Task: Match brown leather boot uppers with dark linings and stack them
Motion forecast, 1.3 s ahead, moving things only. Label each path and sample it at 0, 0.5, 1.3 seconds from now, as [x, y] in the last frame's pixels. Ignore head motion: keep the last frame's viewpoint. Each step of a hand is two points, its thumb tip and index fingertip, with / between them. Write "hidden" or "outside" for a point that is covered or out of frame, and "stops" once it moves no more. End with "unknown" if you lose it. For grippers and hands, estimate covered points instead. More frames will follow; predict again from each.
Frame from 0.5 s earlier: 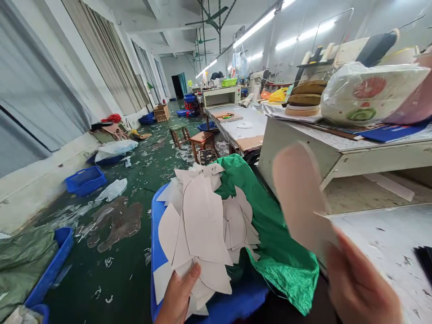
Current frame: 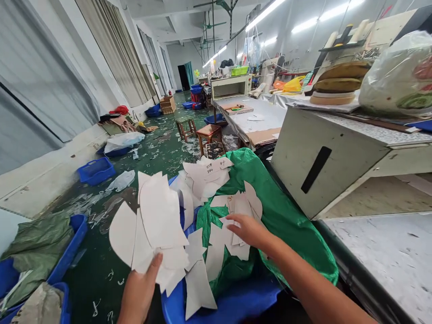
stack of pale pattern cards: [152, 230] [188, 211] [188, 211]
bunch of pale cardboard templates: [235, 232] [245, 219] [243, 208]
left hand: [160, 249]/[158, 242] [223, 218]/[221, 215] [242, 217]/[243, 223]
right hand: [227, 225]/[223, 219] [268, 232]/[265, 227] [244, 237]/[241, 217]

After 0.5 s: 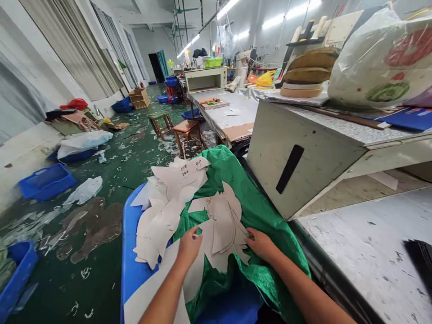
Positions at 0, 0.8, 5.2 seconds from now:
bunch of pale cardboard templates: [223, 229] [219, 219] [233, 213]
left hand: [199, 231]/[197, 227] [219, 228]/[221, 234] [236, 226]/[229, 230]
right hand: [248, 238]/[244, 233] [223, 250]/[218, 227] [323, 173]/[310, 167]

